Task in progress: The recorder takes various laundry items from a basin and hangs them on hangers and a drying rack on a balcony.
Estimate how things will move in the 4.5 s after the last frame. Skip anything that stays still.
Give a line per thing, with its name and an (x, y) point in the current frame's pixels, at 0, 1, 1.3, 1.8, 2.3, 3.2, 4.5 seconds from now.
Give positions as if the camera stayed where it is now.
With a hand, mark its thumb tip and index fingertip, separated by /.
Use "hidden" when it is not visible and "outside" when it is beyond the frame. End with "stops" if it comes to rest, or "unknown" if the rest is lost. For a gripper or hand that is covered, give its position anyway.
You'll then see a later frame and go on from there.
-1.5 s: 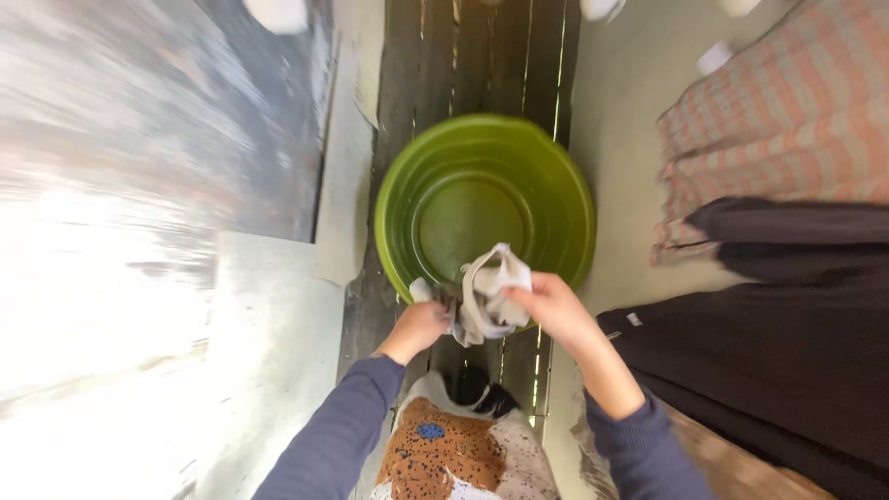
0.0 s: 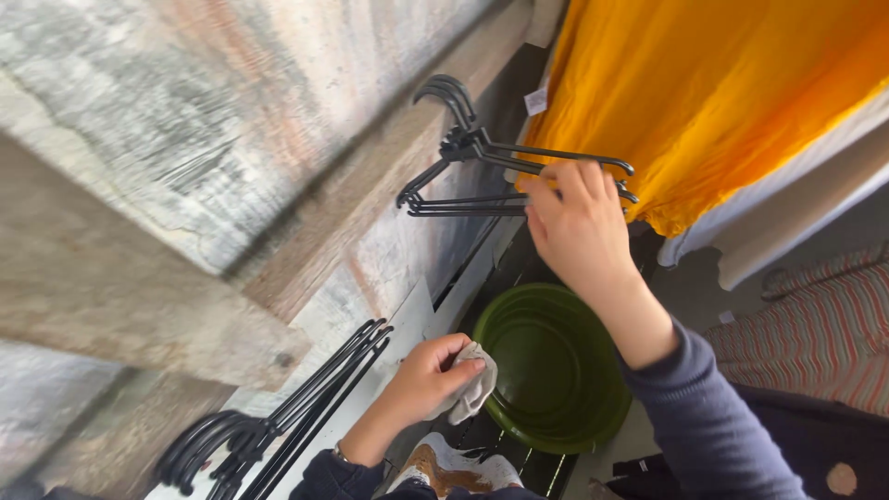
light gray underwear: (472, 385) (467, 380) (484, 344) (524, 347) (550, 366) (531, 365) (596, 370)
black plastic hanger: (507, 174) (597, 199) (699, 311) (724, 364) (726, 350) (776, 433) (635, 274)
left hand: (481, 365)/(475, 372) (485, 343)/(488, 348) (491, 305)/(495, 297) (528, 295)/(532, 283) (551, 293)/(560, 292) (570, 309)/(581, 312) (472, 244)/(477, 242)
right hand: (530, 212)/(527, 194) (682, 226)/(690, 199) (763, 354)/(772, 332) (797, 416)/(809, 395) (779, 407)/(847, 398) (568, 351)/(531, 350) (801, 443)/(761, 418)

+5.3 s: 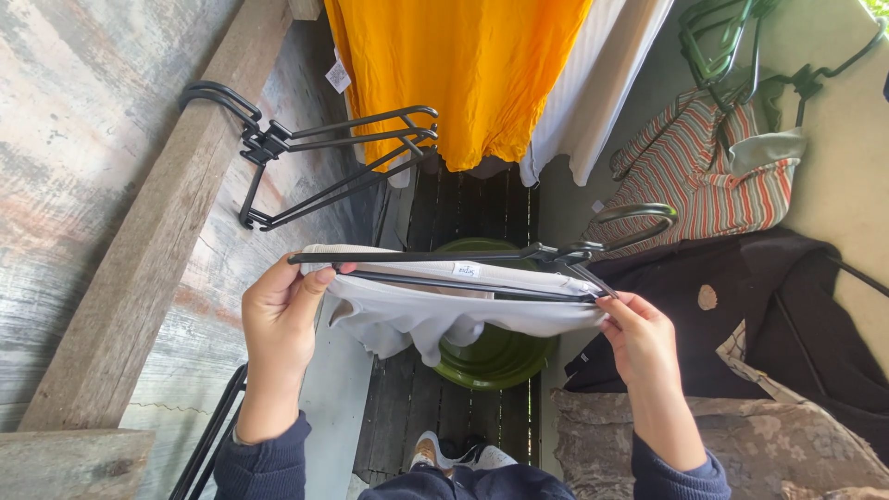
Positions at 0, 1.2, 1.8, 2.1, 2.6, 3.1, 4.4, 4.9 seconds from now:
light gray underwear: (451, 311) (496, 338) (493, 321) (487, 320) (478, 325) (583, 414) outside outside
black plastic hanger: (521, 267) (585, 354) (568, 275) (534, 248) (552, 280) (720, 433) hidden hidden
left hand: (331, 269)/(338, 258) (435, 348)/(443, 331) (399, 279)/(407, 260) (358, 256)/(367, 250) (391, 234)/(398, 230) (567, 258)/(574, 259) outside unknown
right hand: (609, 296)/(608, 295) (584, 318)/(577, 312) (633, 310)/(618, 302) (650, 307)/(631, 306) (655, 383)/(645, 361) outside unknown

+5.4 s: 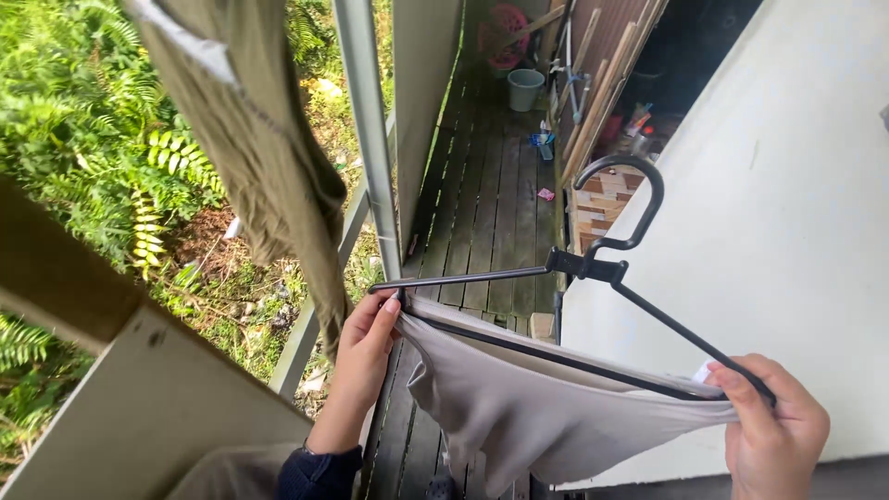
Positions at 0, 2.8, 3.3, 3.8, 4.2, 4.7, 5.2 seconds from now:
light gray underwear: (535, 410) (360, 9) (290, 68) hidden hidden hidden hidden
black plastic hanger: (576, 292) outside hidden hidden hidden hidden hidden
right hand: (726, 374)/(722, 372) outside unknown

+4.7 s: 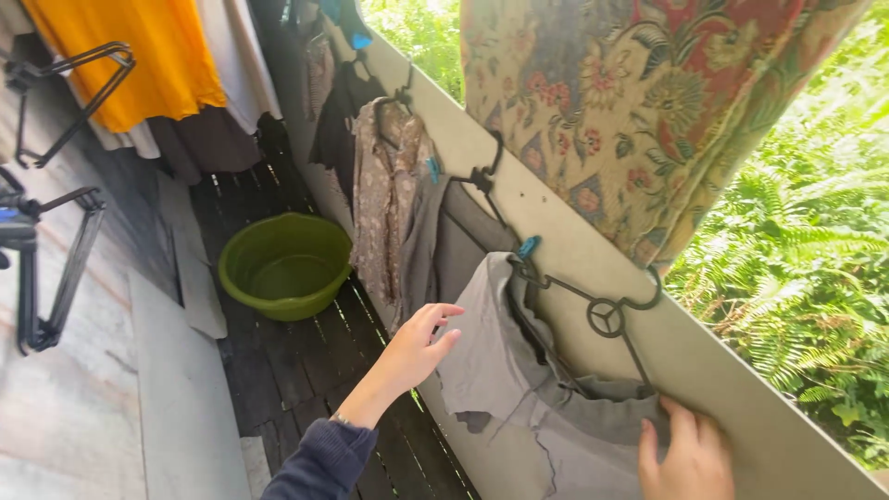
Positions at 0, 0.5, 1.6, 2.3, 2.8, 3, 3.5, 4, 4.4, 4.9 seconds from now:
brown floral shirt on hanger: (386, 201) (386, 201) (386, 201) (386, 201) (386, 201) (386, 201) (386, 201) (382, 178) (382, 167) (374, 177)
left hand: (458, 331)/(461, 311) (500, 308)/(502, 290) (202, 252)/(199, 242) (209, 177)/(208, 171) (252, 123)/(254, 118) (278, 106)/(282, 101) (340, 91)/(348, 82) (361, 94)/(361, 87) (359, 77)/(360, 65) (324, 91)/(321, 78)
right hand: (644, 423)/(665, 397) (570, 366)/(569, 350) (325, 211)/(326, 200) (318, 166)/(319, 158) (326, 130)/(326, 122) (351, 129)/(342, 118) (408, 123)/(410, 111) (409, 129)/(414, 124) (411, 118)/(414, 110) (404, 130)/(405, 118)

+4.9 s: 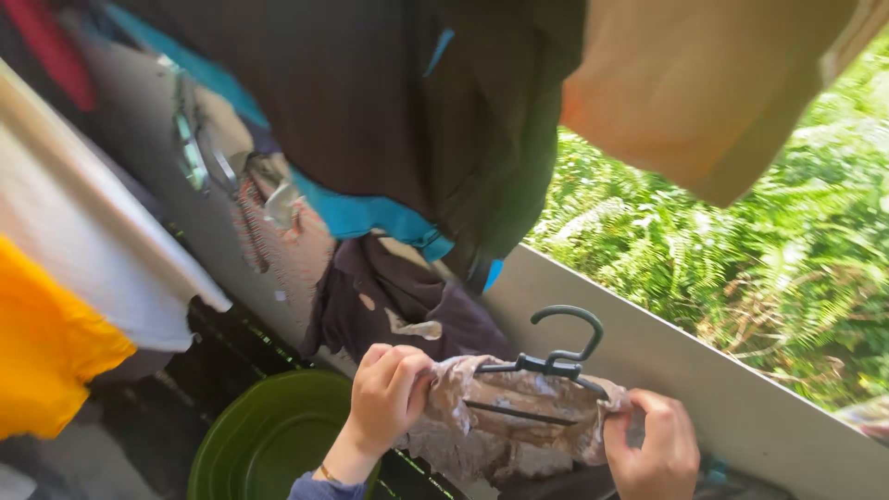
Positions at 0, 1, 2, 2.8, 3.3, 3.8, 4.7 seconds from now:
brown floral shirt on hanger: (507, 431) outside outside outside outside outside (47, 276)
left hand: (428, 372)/(427, 363) outside outside outside outside outside outside
right hand: (621, 408)/(632, 398) (376, 386)/(359, 370) outside outside outside outside (196, 336)/(195, 330)

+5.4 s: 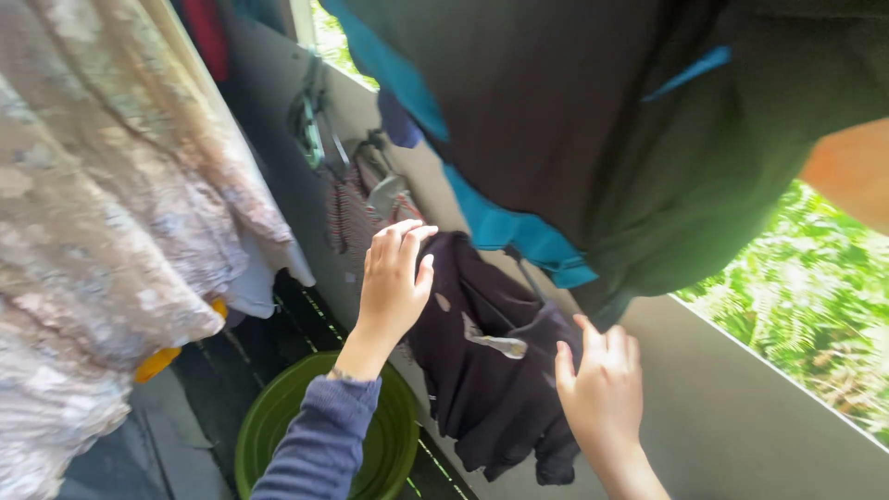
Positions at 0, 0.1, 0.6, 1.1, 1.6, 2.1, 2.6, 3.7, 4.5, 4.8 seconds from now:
dark polo shirt on hanger: (486, 361) (486, 361) (501, 364) (508, 371) (535, 399) (428, 439) outside (29, 321) (35, 260) (52, 272)
left hand: (426, 260)/(428, 231) (449, 258)/(447, 228) (453, 244)/(441, 231) (464, 240)/(454, 231) (450, 277)/(443, 267) (294, 381)/(275, 376) outside outside outside outside
right hand: (563, 345)/(578, 320) (574, 349)/(591, 333) (568, 346)/(571, 327) (595, 343)/(595, 324) (618, 371)/(616, 353) (505, 370)/(504, 349) (315, 282)/(319, 271) outside outside outside

